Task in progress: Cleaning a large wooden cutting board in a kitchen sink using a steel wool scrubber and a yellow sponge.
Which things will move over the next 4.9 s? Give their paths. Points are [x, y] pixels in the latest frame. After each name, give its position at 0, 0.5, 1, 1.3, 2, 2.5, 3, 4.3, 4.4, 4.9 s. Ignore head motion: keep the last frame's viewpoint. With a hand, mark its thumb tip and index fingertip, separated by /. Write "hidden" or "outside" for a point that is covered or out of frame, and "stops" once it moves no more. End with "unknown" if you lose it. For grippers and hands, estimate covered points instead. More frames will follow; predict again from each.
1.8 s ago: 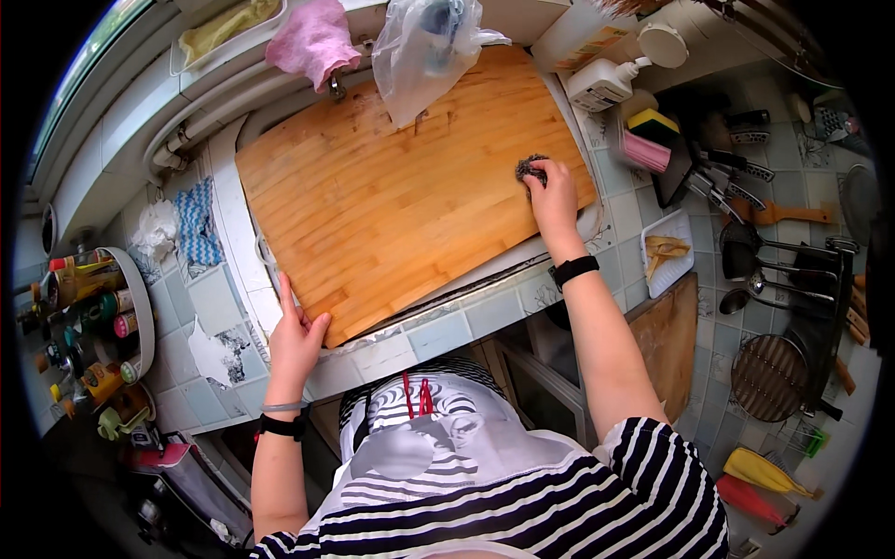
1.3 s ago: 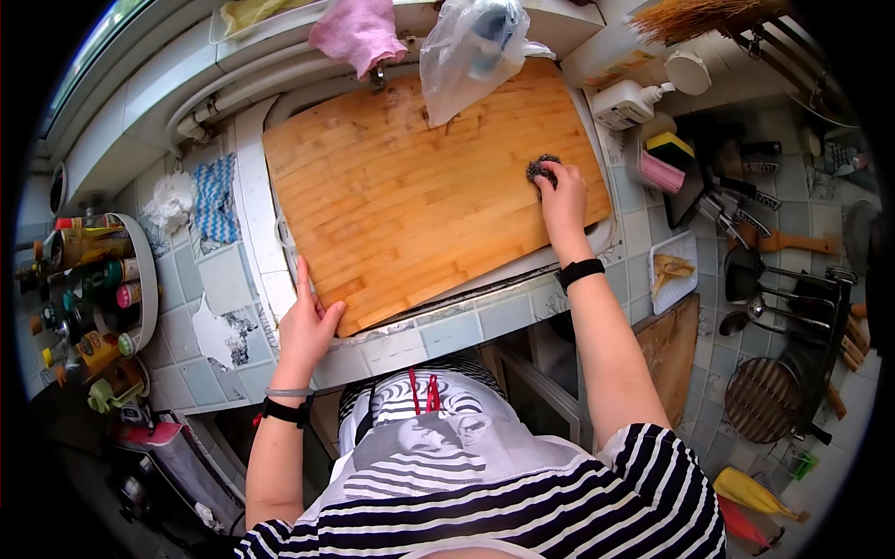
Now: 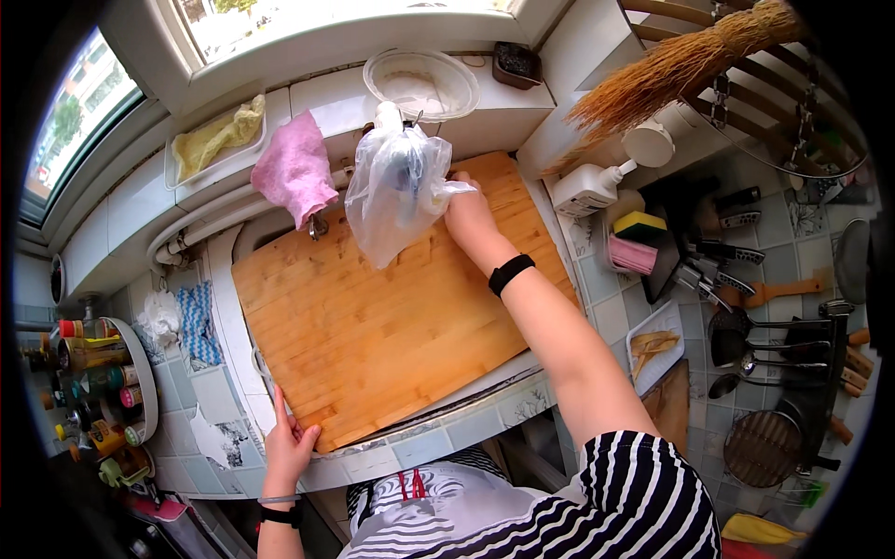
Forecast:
large wooden cutting board: [401, 298] [401, 299] [398, 313] [401, 313] [389, 316] [385, 311] [381, 314] [381, 315] [381, 313] [373, 313]
steel wool scrubber: hidden [546, 270] [374, 251] [371, 246] [375, 214] [267, 257] [307, 245] [376, 305] [308, 336] [287, 322]
left hand: [315, 429]/[273, 383] [318, 430]/[276, 384] [323, 426]/[280, 382] [331, 422]/[287, 377] [337, 421]/[291, 376] stops
right hand: [453, 196]/[451, 179] [544, 276]/[545, 258] [396, 251]/[389, 239] [380, 270]/[367, 242] [365, 223]/[372, 208] [279, 265]/[266, 247] [308, 266]/[296, 247] [376, 324]/[367, 305] [319, 352]/[305, 339] [297, 338]/[285, 324]

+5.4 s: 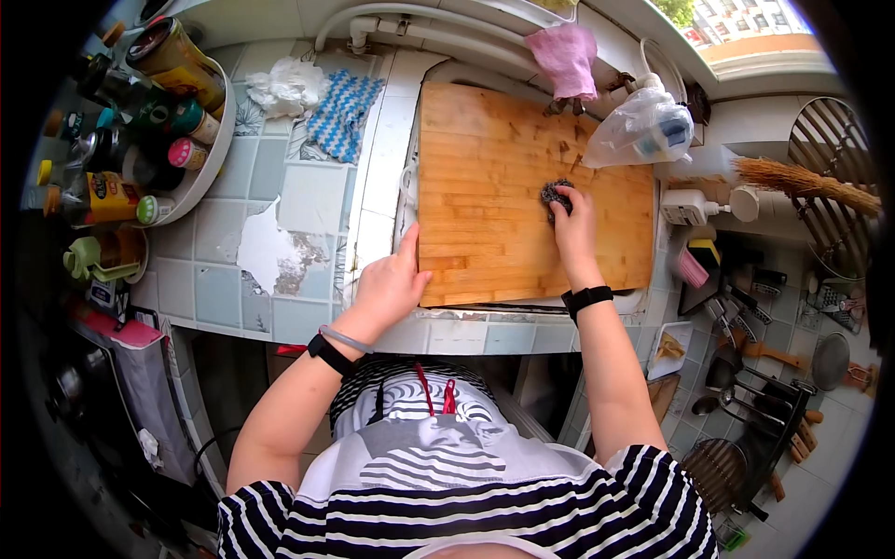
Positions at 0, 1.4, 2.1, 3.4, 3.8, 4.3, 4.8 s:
steel wool scrubber: [557, 197] [588, 210] [488, 238] [458, 271] [456, 272] [498, 232] [506, 240]
left hand: [427, 278]/[413, 227] [416, 277]/[404, 225] [418, 277]/[407, 225] [411, 256]/[401, 221] [422, 270]/[403, 222] [416, 269]/[396, 221] [408, 269]/[392, 220]
right hand: [545, 206]/[548, 193] [573, 218]/[577, 205] [481, 253]/[485, 236] [461, 291]/[460, 274] [456, 294]/[456, 276] [491, 250]/[496, 234] [505, 255]/[510, 243]

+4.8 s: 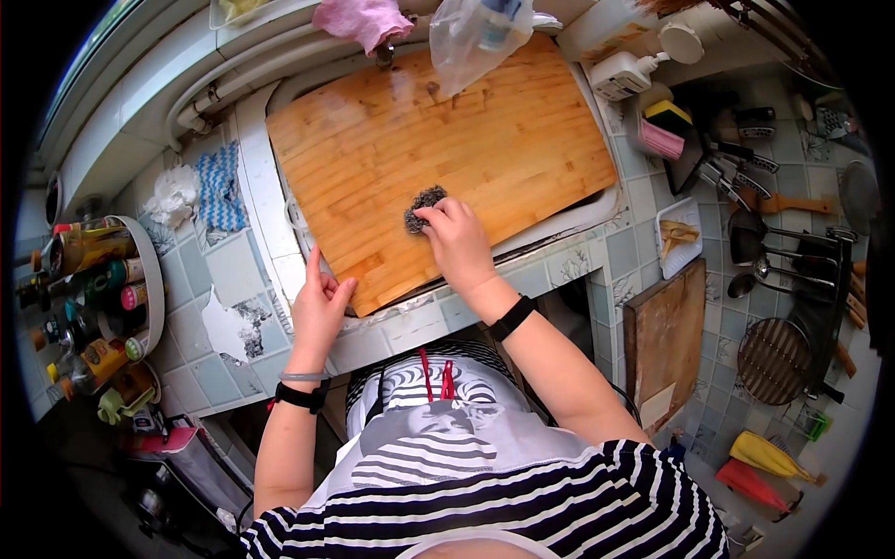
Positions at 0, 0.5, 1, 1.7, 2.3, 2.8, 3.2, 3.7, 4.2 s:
steel wool scrubber: [425, 210] [409, 207] [405, 172] [492, 94] [442, 139] [476, 157] [522, 146] [544, 155] [531, 175]
right hand: [433, 224]/[430, 211] [411, 228]/[408, 214] [411, 186]/[406, 172] [487, 106]/[484, 90] [442, 159]/[436, 141] [474, 175]/[471, 158] [518, 158]/[519, 143] [538, 167]/[540, 151] [526, 186]/[528, 173]

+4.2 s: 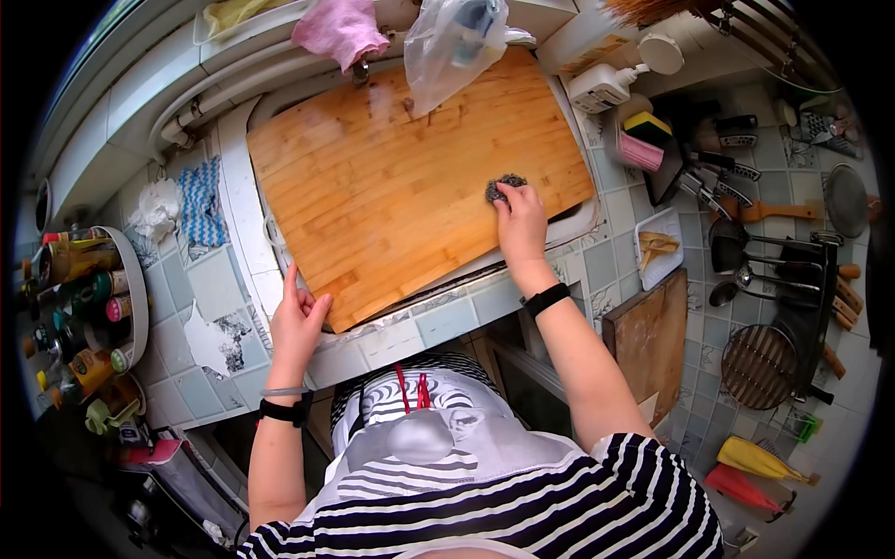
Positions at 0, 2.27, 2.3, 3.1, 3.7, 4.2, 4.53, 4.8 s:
steel wool scrubber: [503, 190] [469, 124] [492, 110] [401, 147] [378, 136] [423, 148] [524, 173] [569, 190]
left hand: [326, 299]/[293, 263] [319, 311]/[286, 276] [320, 311]/[287, 275] [325, 310]/[291, 273] [333, 301]/[297, 263] [335, 299]/[300, 262] [328, 302]/[310, 282] [333, 310]/[315, 294]
right hand: [499, 201]/[501, 188] [474, 134]/[470, 121] [492, 121]/[489, 109] [409, 153]/[400, 137] [383, 150]/[373, 131] [428, 162]/[420, 142] [524, 177]/[529, 161] [570, 184]/[577, 176]

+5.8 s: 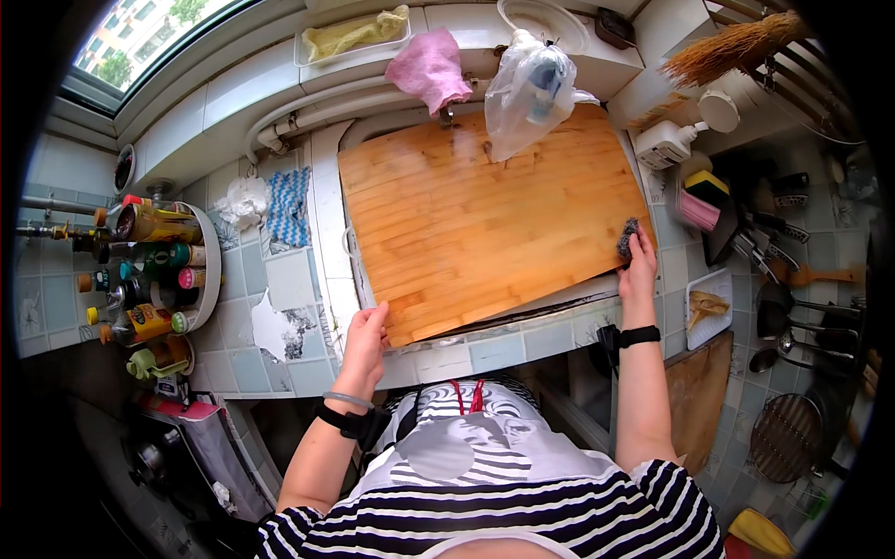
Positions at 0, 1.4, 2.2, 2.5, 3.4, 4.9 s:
large wooden cutting board: [489, 221] [464, 242] [480, 225] stops
steel wool scrubber: [628, 240] [600, 258] [511, 248] [522, 234] [535, 226] [541, 223]
yellow sponge cloth: [355, 35] [355, 35] [355, 35] [355, 35] [366, 17] [502, 187]
left hand: [382, 302]/[384, 308] [353, 317]/[346, 294] [366, 279]/[365, 278] [369, 281]/[352, 287] [341, 23]/[331, 21] [502, 157]/[505, 162]
right hand: [632, 234]/[635, 223] [606, 254]/[611, 243] [506, 264]/[509, 241] [516, 249]/[521, 227] [530, 241]/[539, 217] [609, 109]/[605, 101]

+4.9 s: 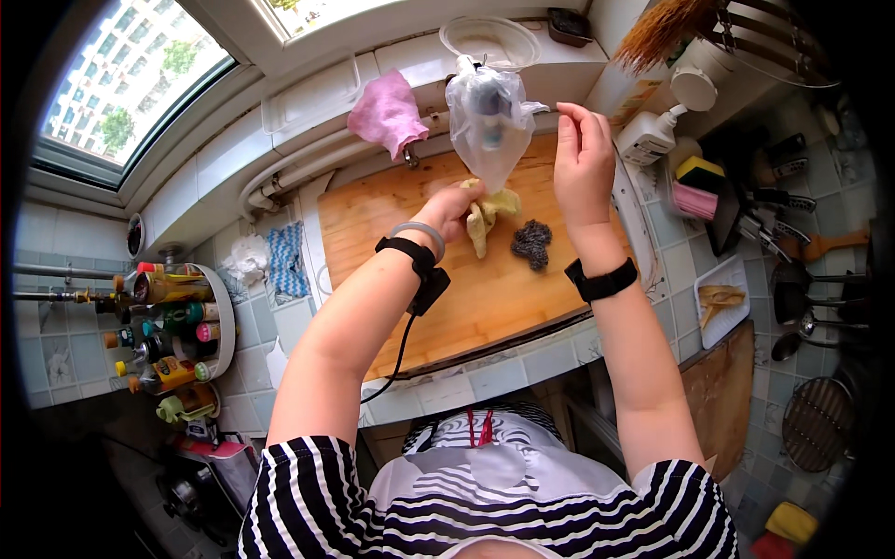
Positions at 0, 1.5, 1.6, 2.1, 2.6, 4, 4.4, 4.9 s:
steel wool scrubber: [531, 243] [488, 229] [509, 206] [504, 185] [494, 194] [513, 220] [418, 281] [408, 298]
yellow sponge cloth: [487, 214] [476, 223] [476, 227] [467, 226] [475, 221] [467, 221] [382, 257] [362, 257]
left hand: [482, 183]/[487, 187] [489, 173]/[494, 186] [491, 176]/[497, 191] [470, 190]/[479, 197] [478, 188]/[486, 188] [474, 187]/[480, 186] [395, 223]/[398, 227] [357, 224]/[359, 224]
right hand: [566, 117]/[562, 109] [497, 235]/[486, 217] [511, 221]/[499, 205] [509, 197]/[500, 178] [500, 200]/[489, 184] [512, 225]/[508, 210] [426, 299]/[410, 277] [419, 321]/[402, 300]

